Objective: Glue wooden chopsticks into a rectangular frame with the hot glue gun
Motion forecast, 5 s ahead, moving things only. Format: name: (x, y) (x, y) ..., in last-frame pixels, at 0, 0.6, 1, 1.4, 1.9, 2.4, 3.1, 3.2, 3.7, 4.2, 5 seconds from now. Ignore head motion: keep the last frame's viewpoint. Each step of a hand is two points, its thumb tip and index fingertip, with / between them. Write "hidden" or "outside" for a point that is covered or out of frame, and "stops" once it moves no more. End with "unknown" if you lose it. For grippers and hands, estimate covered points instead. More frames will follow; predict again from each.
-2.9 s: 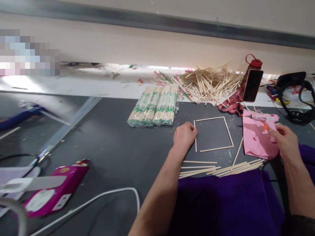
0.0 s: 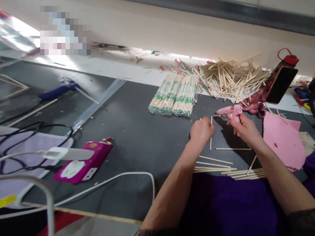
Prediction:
pink hot glue gun: (232, 113) (285, 107) (292, 132) (284, 133) stops
wooden chopstick: (227, 116) (227, 116) (227, 116) (227, 116) (227, 116) (227, 116) (222, 116) (222, 116) (221, 116) stops
right hand: (231, 121)/(230, 120) (285, 113)/(280, 116) (292, 132)/(286, 136) (298, 136)/(290, 138) (289, 153)/(287, 145) (282, 145)/(280, 139) (226, 115)/(226, 117) (226, 115)/(226, 117) (224, 114)/(223, 116) (224, 115)/(223, 117) (224, 115)/(220, 117)

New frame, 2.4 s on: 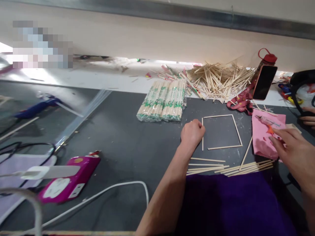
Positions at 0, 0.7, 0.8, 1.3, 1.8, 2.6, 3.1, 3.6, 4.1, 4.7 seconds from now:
wooden chopstick: (218, 116) (213, 117) (212, 117) (211, 117) (211, 117) (210, 118) (211, 117) (218, 116) stops
wooden chopstick: (224, 147) (224, 147) (224, 147) (224, 147) (224, 147) (224, 147) (224, 147) (217, 148) stops
left hand: (200, 128)/(200, 128) (200, 128)/(200, 128) (200, 128)/(200, 128) (200, 128)/(200, 128) (200, 127)/(201, 128) (201, 128)/(202, 125) (201, 128)/(201, 125) (200, 130)/(202, 130) (202, 144)/(200, 143) (202, 139)/(202, 140)
right hand: (269, 138)/(267, 133) (216, 115)/(216, 118) (216, 115)/(216, 118) (214, 115)/(213, 117) (214, 115)/(214, 118) (214, 116)/(211, 118) (214, 115)/(212, 117) (221, 147)/(220, 148) stops

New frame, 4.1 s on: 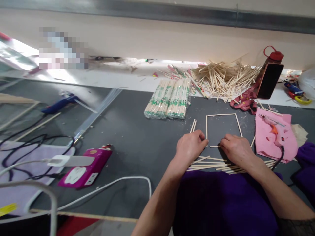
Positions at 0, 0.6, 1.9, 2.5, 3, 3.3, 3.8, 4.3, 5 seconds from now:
pink hot glue gun: (277, 127) (277, 127) (283, 122) (245, 139) (232, 148) (231, 148) (230, 147) (231, 147) (236, 144)
wooden chopstick: (219, 146) (219, 146) (226, 147) stops
left hand: (204, 141)/(203, 140) (204, 136)/(204, 137) stops
right hand: (222, 145)/(223, 147) (222, 145)/(223, 147) (281, 129)/(285, 130) (249, 153)/(242, 149) (232, 158)/(231, 162) (231, 158)/(231, 164) (230, 158)/(232, 163) (230, 158)/(232, 164) (236, 153)/(230, 156)

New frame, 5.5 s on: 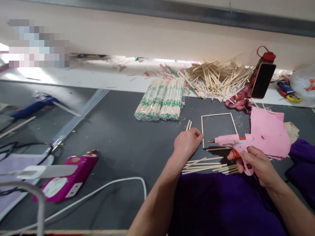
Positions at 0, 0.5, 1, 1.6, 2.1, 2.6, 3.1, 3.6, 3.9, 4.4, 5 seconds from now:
pink hot glue gun: (239, 144) (281, 129) (268, 145) (264, 148) (265, 147) (271, 142) (289, 126) (275, 123) (272, 125) stops
wooden chopstick: (221, 149) (221, 149) (221, 149) (221, 149) (221, 149) (221, 149) (221, 149) (221, 149) (221, 149) (220, 150) (213, 147)
right hand: (239, 151)/(229, 158) (282, 133)/(276, 135) (269, 152)/(271, 161) (265, 156)/(264, 162) (265, 155)/(264, 160) (270, 147)/(267, 154) (290, 127)/(288, 131) (274, 121)/(272, 122) (278, 128)/(278, 133) (223, 150)/(222, 151) (219, 145)/(219, 148)

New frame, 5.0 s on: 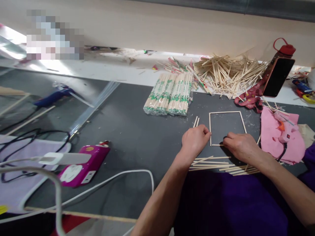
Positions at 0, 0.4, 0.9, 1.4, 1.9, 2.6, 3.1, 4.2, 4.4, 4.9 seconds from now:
wooden chopstick: (221, 145) (220, 144) (220, 144) (220, 145) (238, 144) (238, 144) (238, 143) (239, 144) (239, 143) (230, 144)
left hand: (208, 134)/(207, 135) (208, 134)/(207, 136) (208, 134)/(207, 136) (208, 133)/(207, 136) (232, 142)/(232, 141) (235, 144)/(231, 145) (235, 143)/(231, 145) (236, 142)/(231, 144) (236, 142)/(232, 144) (227, 136)/(228, 136)
right hand: (228, 143)/(227, 146) (229, 145)/(225, 146) (228, 146)/(225, 147) (228, 146)/(225, 147) (254, 130)/(251, 133) (249, 134)/(247, 136) (248, 135)/(242, 134) (248, 136)/(242, 137) stops

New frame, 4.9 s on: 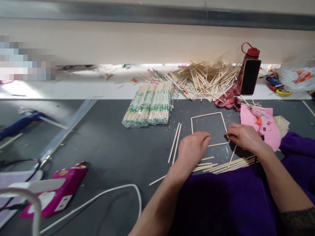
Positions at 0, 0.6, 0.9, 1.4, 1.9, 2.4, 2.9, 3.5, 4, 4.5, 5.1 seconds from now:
left hand: (208, 138)/(210, 137) (192, 151)/(194, 149) (192, 149)/(195, 150) (192, 148)/(195, 150) (192, 148)/(195, 150) (193, 147)/(195, 149) (193, 150)/(192, 146) (193, 148)/(193, 153) (193, 148)/(193, 152) (193, 146)/(193, 150) (193, 144)/(193, 149)
right hand: (230, 136)/(226, 137) (229, 142)/(228, 141) (229, 142)/(228, 142) (229, 142)/(228, 143) (229, 142)/(228, 143) (229, 139)/(227, 143) (233, 141)/(233, 142) stops

